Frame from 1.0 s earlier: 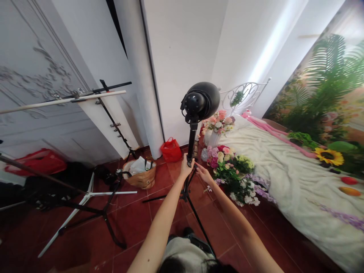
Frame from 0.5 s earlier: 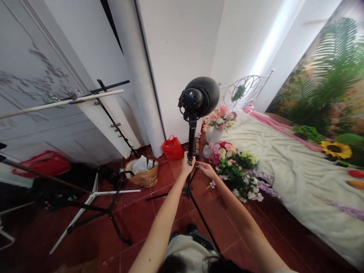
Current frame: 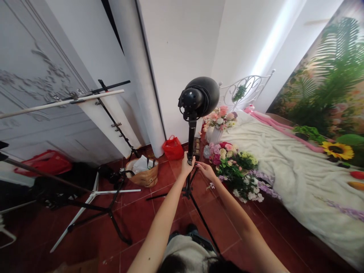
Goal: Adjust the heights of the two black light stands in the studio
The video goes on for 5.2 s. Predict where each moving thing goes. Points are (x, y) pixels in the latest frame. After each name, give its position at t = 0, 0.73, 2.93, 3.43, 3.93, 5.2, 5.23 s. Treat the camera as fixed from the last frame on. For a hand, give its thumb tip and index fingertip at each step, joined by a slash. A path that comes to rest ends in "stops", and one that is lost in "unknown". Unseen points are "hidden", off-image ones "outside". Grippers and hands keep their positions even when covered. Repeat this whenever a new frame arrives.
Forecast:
black light stand with round reflector lamp: (191, 146) (191, 146) outside stops
right hand: (198, 165)/(196, 163) (196, 163)/(197, 165) outside outside unknown

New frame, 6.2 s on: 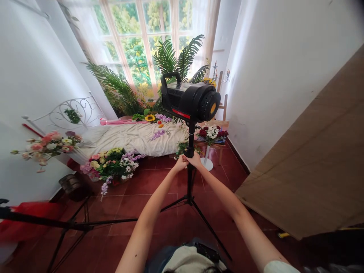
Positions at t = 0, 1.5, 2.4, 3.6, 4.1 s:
black light stand with red-striped LED light: (191, 150) (192, 137) stops
right hand: (185, 156)/(188, 158) (194, 168)/(199, 166) (197, 164)/(196, 169) stops

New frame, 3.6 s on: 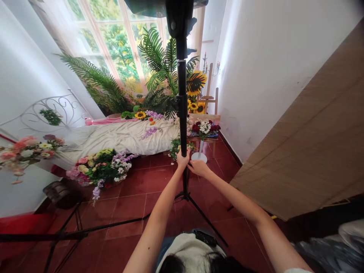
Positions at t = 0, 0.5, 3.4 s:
black light stand with round reflector lamp: (14, 238) (14, 238) outside
left hand: (189, 150)/(188, 151) (189, 151)/(188, 150) outside
right hand: (188, 165)/(190, 166) (188, 164)/(189, 166) outside

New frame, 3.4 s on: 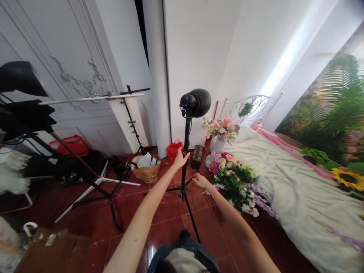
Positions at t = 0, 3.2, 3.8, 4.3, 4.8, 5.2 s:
black light stand with round reflector lamp: (186, 150) (185, 139) (185, 139) (184, 141) (184, 139) (188, 126)
left hand: (189, 153)/(183, 148) (188, 142)/(183, 138) (188, 142)/(183, 138) (179, 143)/(182, 142) (178, 156)/(179, 153) (188, 151)/(187, 152)
right hand: (194, 178)/(194, 177) (191, 160)/(190, 156) (190, 165)/(190, 156) (181, 155)/(183, 155) (178, 140)/(181, 144) (178, 114)/(181, 119)

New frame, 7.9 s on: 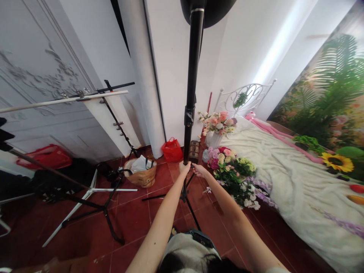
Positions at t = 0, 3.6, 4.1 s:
black light stand with round reflector lamp: (188, 135) outside outside

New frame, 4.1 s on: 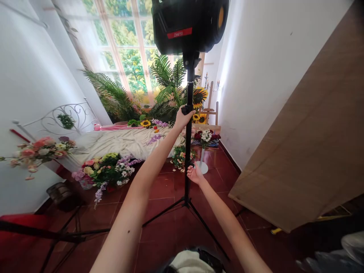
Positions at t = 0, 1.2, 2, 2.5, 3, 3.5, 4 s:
black light stand with red-striped LED light: (189, 130) (189, 138) (189, 148) stops
left hand: (196, 111)/(191, 108) (199, 125)/(195, 129) (196, 144)/(193, 147) stops

